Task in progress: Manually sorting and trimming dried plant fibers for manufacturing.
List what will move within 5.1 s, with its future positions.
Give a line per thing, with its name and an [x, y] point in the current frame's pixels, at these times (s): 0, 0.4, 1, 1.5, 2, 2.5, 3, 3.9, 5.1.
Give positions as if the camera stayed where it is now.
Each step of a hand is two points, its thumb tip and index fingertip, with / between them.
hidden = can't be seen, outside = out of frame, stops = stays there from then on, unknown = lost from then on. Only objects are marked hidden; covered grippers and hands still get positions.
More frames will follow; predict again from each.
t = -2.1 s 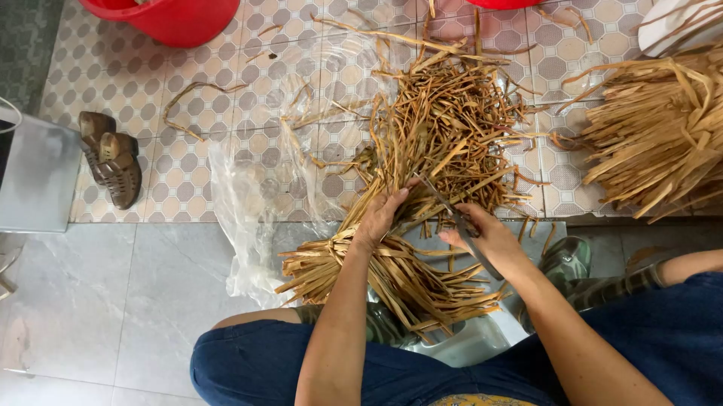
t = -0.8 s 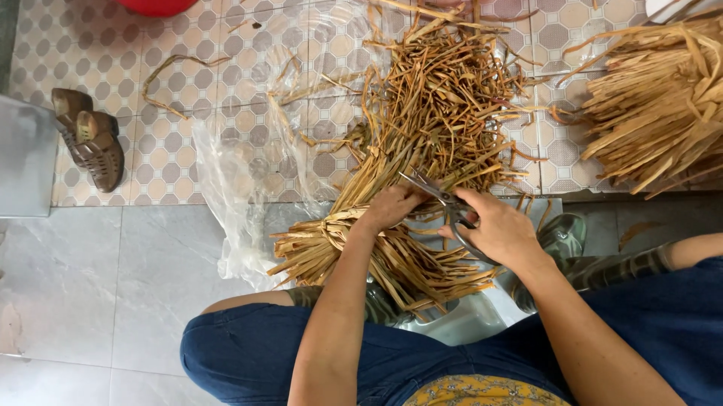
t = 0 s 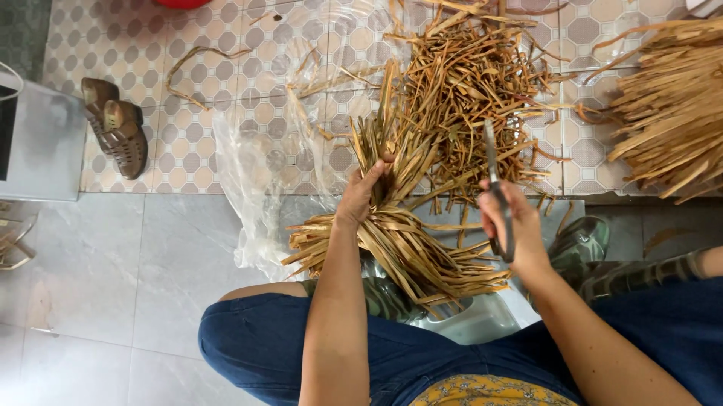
black-handled metal scissors: [496, 189] [485, 192] [436, 203] [442, 202] [442, 200] [445, 202] [444, 201] [422, 265] [420, 263]
tied bundle of dried plant fibers: [382, 223] [379, 222] [378, 225] [379, 227] [380, 226] [380, 226] [382, 228] [380, 231] [386, 242]
left hand: [381, 163]/[390, 159] [379, 162]/[390, 157] [389, 164]/[404, 169] [393, 164]/[413, 167] [398, 169]/[402, 173] [389, 166]/[399, 162] [396, 167]/[400, 165] [394, 186]/[384, 171] [412, 223]/[402, 209]
right hand: [480, 197]/[480, 189] [468, 206]/[473, 182] [422, 222]/[438, 202] [425, 218]/[443, 194] [425, 219]/[442, 197] [430, 222]/[447, 193] [430, 224]/[448, 192] [414, 266]/[415, 246] [424, 277]/[420, 265]

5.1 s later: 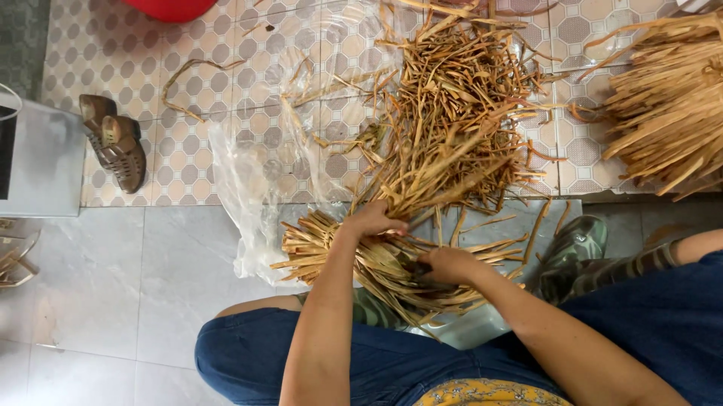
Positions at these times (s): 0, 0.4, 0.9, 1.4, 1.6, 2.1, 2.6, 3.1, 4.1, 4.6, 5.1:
black-handled metal scissors: [419, 268] [447, 217] [405, 264] [445, 217] [461, 194] [441, 240] [444, 213] [436, 213] [445, 206] [430, 210] [432, 212]
tied bundle of dried plant fibers: [384, 248] [385, 248] [373, 241] [385, 252] [382, 249] [376, 238] [377, 237] stops
left hand: [409, 228]/[399, 214] [411, 239]/[406, 232] [396, 202]/[397, 178] [421, 220]/[408, 203] [406, 198]/[407, 194] [382, 176]/[391, 173] [403, 183]/[397, 172] [402, 194]/[397, 181] [389, 178]/[392, 177] [389, 180]/[388, 168] [389, 183]/[386, 170]
right hand: [423, 282]/[419, 269] [440, 229]/[444, 212] [407, 276]/[394, 253] [441, 227]/[450, 206] [456, 196]/[459, 175] [445, 249]/[438, 229] [440, 241]/[449, 200] [430, 238]/[437, 201] [438, 215]/[449, 195] [419, 227]/[433, 200] [419, 228]/[433, 197]

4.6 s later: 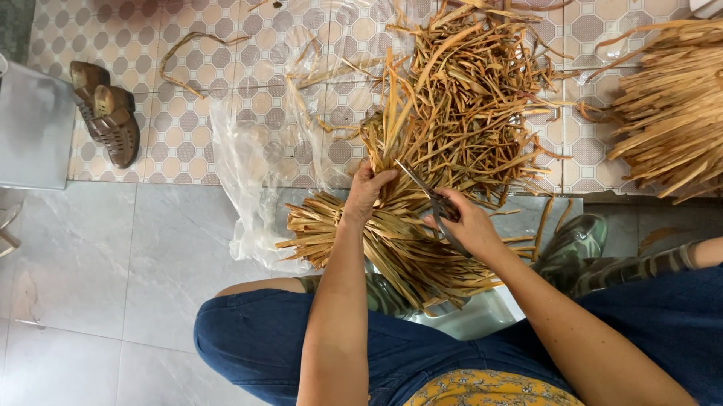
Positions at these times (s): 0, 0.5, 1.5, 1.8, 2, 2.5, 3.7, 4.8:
black-handled metal scissors: [436, 204] [438, 206] [475, 193] [461, 204] [451, 216] [451, 208] [455, 201] [453, 200]
left hand: [395, 171]/[394, 159] [394, 174]/[392, 161] [408, 180]/[401, 156] [402, 165]/[400, 154] [388, 155]/[391, 154] [394, 159]/[395, 154] [406, 168]/[406, 160] [408, 162]/[416, 169]
right hand: [425, 220]/[440, 194] [425, 222]/[440, 190] [459, 199]/[464, 186] [455, 214]/[459, 200] [439, 228]/[447, 207] [438, 218]/[441, 194] [448, 209]/[439, 200] [433, 221]/[455, 191]

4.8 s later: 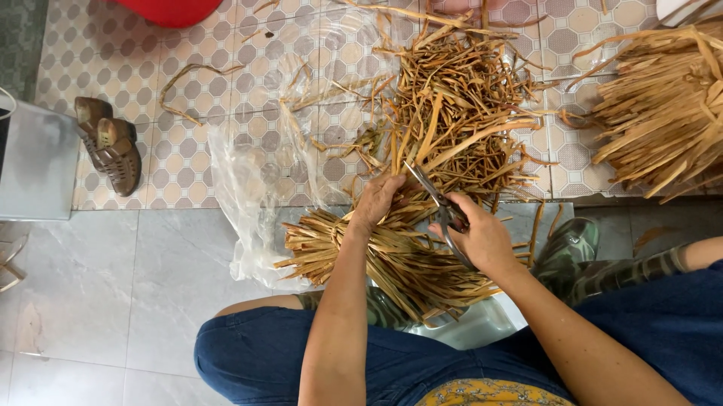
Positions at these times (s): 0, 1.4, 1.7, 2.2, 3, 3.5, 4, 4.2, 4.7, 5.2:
black-handled metal scissors: [445, 210] [447, 211] [455, 202] [439, 217] [478, 226] [478, 224] [482, 223] [481, 222] [504, 194] [483, 255]
left hand: [401, 175]/[409, 181] [362, 165]/[380, 170] [368, 167]/[385, 176] [376, 178]/[391, 189] [402, 179]/[411, 185] [407, 185]/[406, 198] [415, 198]/[415, 203] [417, 202]/[413, 213] [391, 165]/[398, 173] [399, 170]/[404, 166]
right hand: [427, 232]/[447, 201] [442, 217]/[434, 208] [449, 206]/[438, 199] [443, 207]/[421, 207] [448, 217]/[457, 194] [450, 217]/[462, 188] [453, 218]/[456, 189] [453, 218]/[455, 189] [491, 188]/[490, 184] [471, 279]/[474, 247]

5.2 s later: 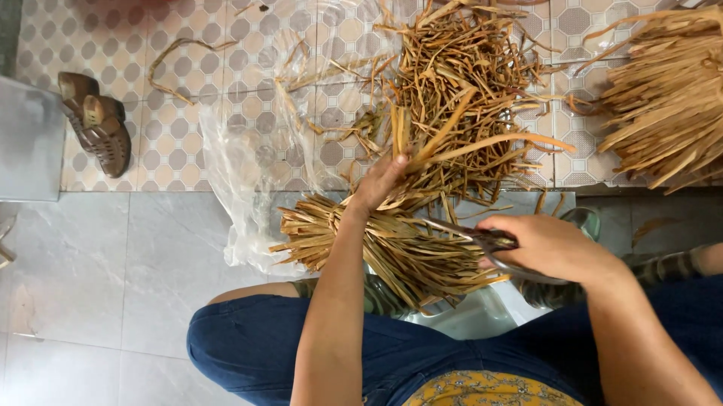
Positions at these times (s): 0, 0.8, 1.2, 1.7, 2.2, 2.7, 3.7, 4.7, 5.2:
black-handled metal scissors: [488, 241] [413, 282] [391, 275] [412, 291] [419, 290] [421, 290] [458, 226] [439, 229] [474, 195]
tied bundle of dried plant fibers: [378, 231] [381, 246] [307, 224] [365, 260] [360, 259] [368, 264] [371, 251] stops
left hand: [404, 153]/[408, 150] [402, 246]/[378, 184] [318, 164]/[284, 135] [381, 230]/[344, 198] [342, 191]/[333, 196] [410, 232]/[419, 221] [382, 190]/[381, 179] [394, 196]/[385, 176] [387, 188]/[385, 179]
right hand: [476, 265]/[479, 233] [412, 294]/[411, 280] [392, 290]/[378, 259] [419, 300]/[406, 291] [419, 297]/[406, 286] [422, 304]/[412, 290] [444, 242]/[453, 224] [426, 240]/[434, 218] [458, 198]/[461, 188]

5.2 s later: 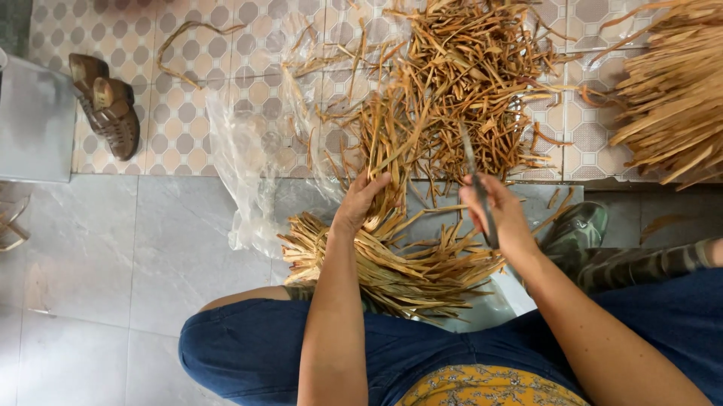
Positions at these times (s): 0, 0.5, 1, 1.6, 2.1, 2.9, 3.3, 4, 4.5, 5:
black-handled metal scissors: [479, 188] [501, 172] [439, 211] [435, 209] [436, 210] [434, 214] [469, 182] [468, 199] [450, 213] [447, 209]
left hand: [389, 179]/[387, 169] [383, 171]/[386, 172] [377, 171]/[384, 171] [377, 171]/[372, 173] [389, 177]/[386, 168] [384, 171]/[367, 172] [383, 168]/[381, 168] [392, 170]/[386, 157] [401, 179]/[398, 167] [402, 178]/[394, 168]
right hand: [462, 192]/[466, 180] [485, 169]/[484, 164] [423, 222]/[433, 206] [422, 226]/[434, 201] [422, 227]/[434, 204] [420, 231]/[431, 208] [453, 192]/[458, 175] [453, 208]/[459, 194] [432, 218]/[439, 197] [431, 220]/[436, 202]

